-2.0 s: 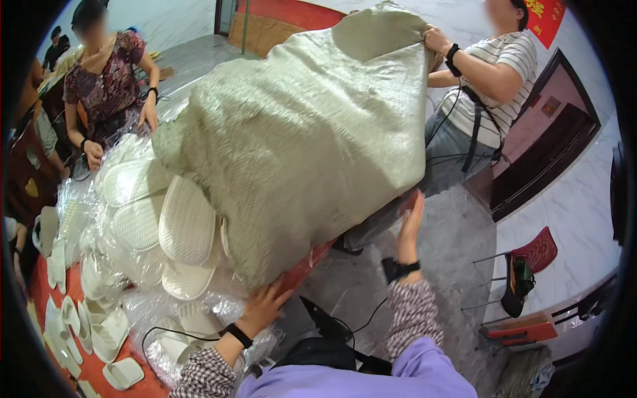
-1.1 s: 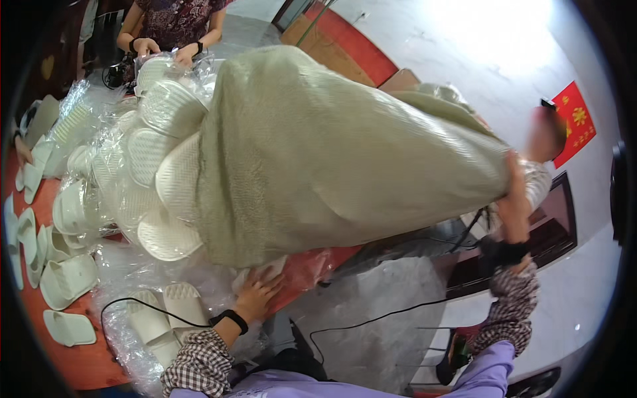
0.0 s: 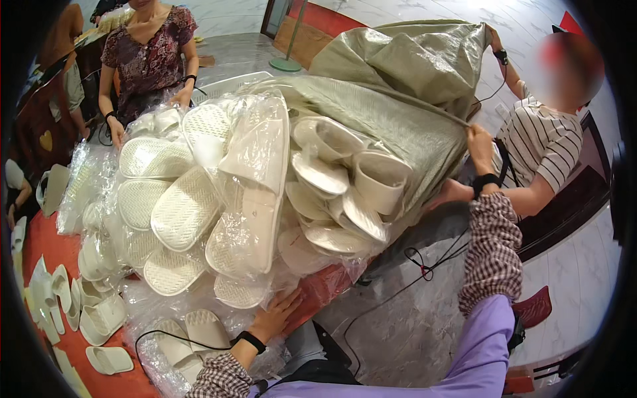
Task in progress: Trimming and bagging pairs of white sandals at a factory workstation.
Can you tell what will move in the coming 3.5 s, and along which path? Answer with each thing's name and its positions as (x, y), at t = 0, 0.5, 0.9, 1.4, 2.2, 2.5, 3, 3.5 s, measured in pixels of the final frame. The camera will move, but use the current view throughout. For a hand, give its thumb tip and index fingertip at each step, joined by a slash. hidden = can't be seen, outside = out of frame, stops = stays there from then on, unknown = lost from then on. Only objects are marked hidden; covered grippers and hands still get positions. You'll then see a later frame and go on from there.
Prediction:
green woven sack: (403, 99) (371, 113) (380, 125) (412, 131) (416, 134) stops
left hand: (284, 319)/(302, 298) (278, 322)/(292, 299) (275, 323)/(290, 301) (272, 328)/(287, 305) (277, 328)/(293, 306) (278, 327)/(294, 303) (281, 324)/(294, 302) (274, 324)/(289, 302)
right hand: (467, 126)/(468, 127) (413, 215)/(410, 224) (398, 214)/(391, 206) (407, 195)/(403, 189) (359, 195)/(370, 173) (324, 184)/(333, 161) (411, 217)/(415, 212) (392, 227)/(392, 226)

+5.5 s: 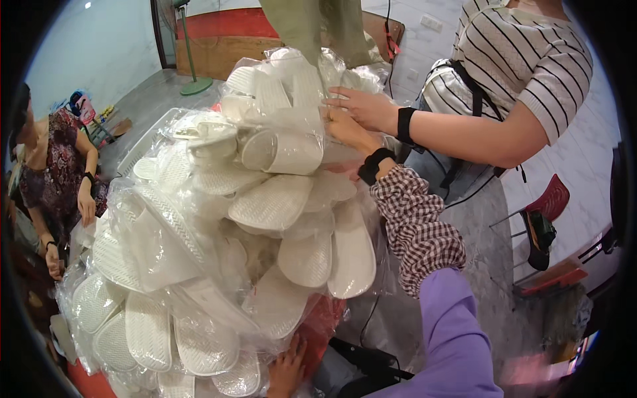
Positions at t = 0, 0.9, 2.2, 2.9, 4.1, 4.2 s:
bagged pair of white sandals: hidden hidden (391, 303) (391, 303) (385, 322) (386, 322)
right hand: (329, 126)/(327, 125) (343, 252)/(357, 229) (387, 252)/(408, 237) (377, 244)/(388, 231) (381, 312)/(379, 317) (379, 314)/(379, 318)

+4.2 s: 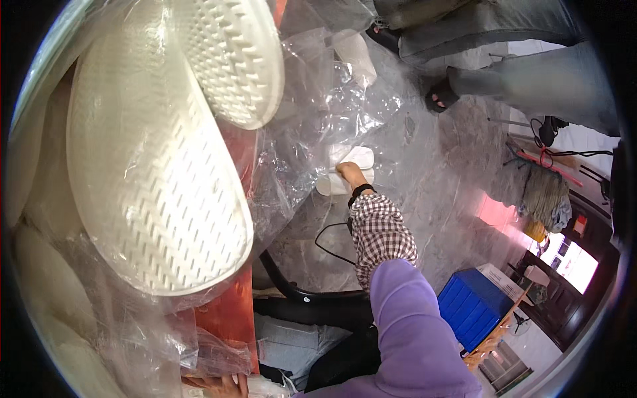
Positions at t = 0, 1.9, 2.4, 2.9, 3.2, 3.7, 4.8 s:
bagged pair of white sandals: (344, 171) (337, 173) (414, 121) hidden hidden hidden hidden
left hand: (247, 373)/(225, 359) (246, 359)/(224, 337) (254, 340)/(227, 322) (249, 324)/(217, 319) (241, 314)/(217, 306) (244, 314)/(212, 309) (243, 331)/(215, 322)
right hand: (332, 164)/(334, 169) (352, 190)/(352, 188) (470, 126)/(466, 118) unknown

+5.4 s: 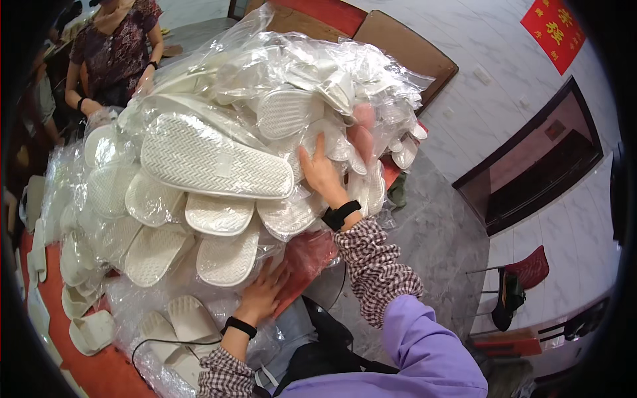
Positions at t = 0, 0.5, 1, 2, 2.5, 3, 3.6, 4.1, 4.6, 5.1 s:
pair of white sandals: (182, 333) (182, 333) (182, 333) (187, 339) (131, 382) (102, 397) outside stops
pair of white sandals: (88, 318) (88, 318) (88, 318) (88, 318) (88, 318) (88, 318) (87, 307) hidden (176, 388) (174, 356)
left hand: (280, 305)/(291, 274) (281, 283)/(292, 267) (275, 303)/(289, 283) (213, 326)/(194, 315) (138, 371)/(123, 366) (89, 362)/(86, 356) (93, 289)/(81, 287) unknown
right hand: (301, 150)/(324, 136) (344, 175)/(351, 155) (346, 223)/(340, 215) (231, 312)/(217, 298) (230, 310)/(217, 295) (235, 312)/(220, 296) (243, 319)/(228, 302) (235, 321)/(218, 304) (228, 327)/(213, 304) (225, 327)/(212, 303)

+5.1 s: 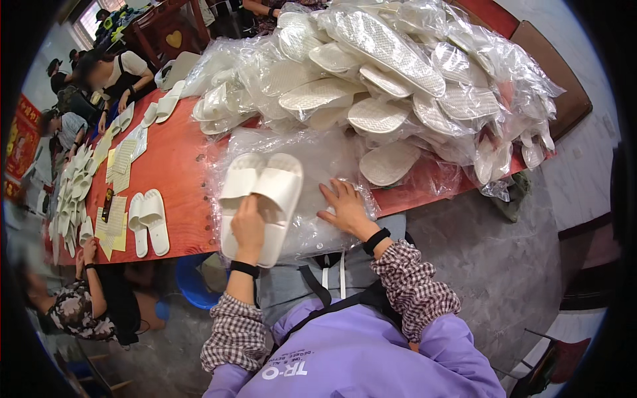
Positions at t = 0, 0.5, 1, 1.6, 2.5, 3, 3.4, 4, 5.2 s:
pair of white sandals: (261, 204) (215, 209) (281, 195) (283, 202) stops
teal-handled scissors: hidden hidden hidden hidden (409, 201) (354, 232) (319, 234) (321, 236) (319, 228)
left hand: (254, 208)/(256, 198) (237, 269)/(218, 252) (289, 203)/(284, 191) (289, 222)/(286, 217) (275, 212)/(279, 208) (285, 220)/(281, 216) (281, 218)/(277, 216) (270, 224)/(267, 221) (247, 212)/(247, 209)
right hand: (321, 214)/(323, 187) (320, 211)/(321, 183) (326, 211)/(324, 185) (384, 190)/(386, 180) (410, 201)/(417, 188) (356, 239)/(352, 227) (319, 241)/(313, 235) (319, 241)/(314, 236) (312, 233)/(314, 232)

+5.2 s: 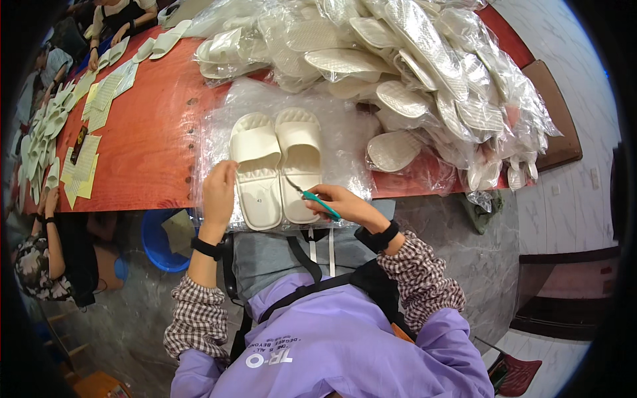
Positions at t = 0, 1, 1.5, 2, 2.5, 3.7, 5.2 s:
pair of white sandals: (277, 167) (277, 167) (277, 167) (280, 163) (272, 155) (138, 117) (138, 117)
teal-handled scissors: (315, 200) (423, 211) (403, 189) (400, 185) (380, 184) stops
left hand: (238, 170)/(238, 167) (144, 247)/(135, 239) (283, 202)/(280, 179) (298, 169)/(285, 152) (286, 165)/(276, 148) (215, 144)/(219, 118) (298, 194)/(289, 166)
right hand: (306, 204)/(305, 203) (417, 215)/(422, 198) (400, 189)/(411, 187) (398, 177)/(410, 174) (388, 175)/(400, 166) (321, 202)/(323, 171) (373, 196)/(374, 177)

